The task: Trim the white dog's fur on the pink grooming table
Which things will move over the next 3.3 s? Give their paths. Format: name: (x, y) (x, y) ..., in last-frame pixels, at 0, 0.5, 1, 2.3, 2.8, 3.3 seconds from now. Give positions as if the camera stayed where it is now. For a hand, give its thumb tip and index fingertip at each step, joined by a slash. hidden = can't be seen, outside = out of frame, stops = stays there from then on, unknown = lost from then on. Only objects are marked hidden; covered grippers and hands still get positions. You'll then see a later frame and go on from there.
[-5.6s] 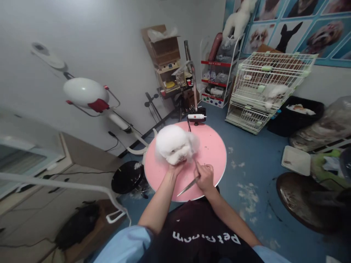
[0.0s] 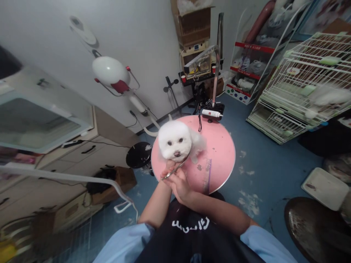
purple grooming comb: (208, 177) (208, 177) (208, 177) (200, 154) (169, 162) (204, 173)
metal grooming scissors: (176, 169) (177, 169) (183, 169) (200, 165) (184, 188) (213, 176)
right hand: (164, 175)/(171, 170) (164, 177)/(173, 171) (178, 174)/(182, 172) (201, 163)/(199, 162) (186, 178)/(185, 179) (211, 179)/(213, 183)

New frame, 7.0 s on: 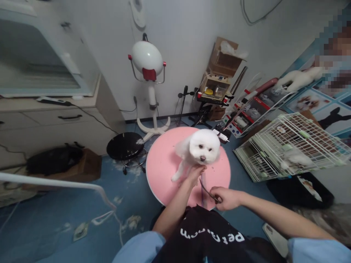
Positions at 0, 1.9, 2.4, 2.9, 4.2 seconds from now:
metal grooming scissors: (208, 191) (216, 158) (212, 156) (217, 166) (212, 170)
left hand: (206, 166)/(204, 166) (196, 165)/(195, 171) (197, 165)/(196, 173) (199, 166)/(198, 172) (201, 169)/(199, 174)
right hand: (217, 207)/(217, 202) (231, 175)/(222, 172) (232, 170)/(223, 171) (228, 183)/(221, 176) (223, 183)/(213, 179)

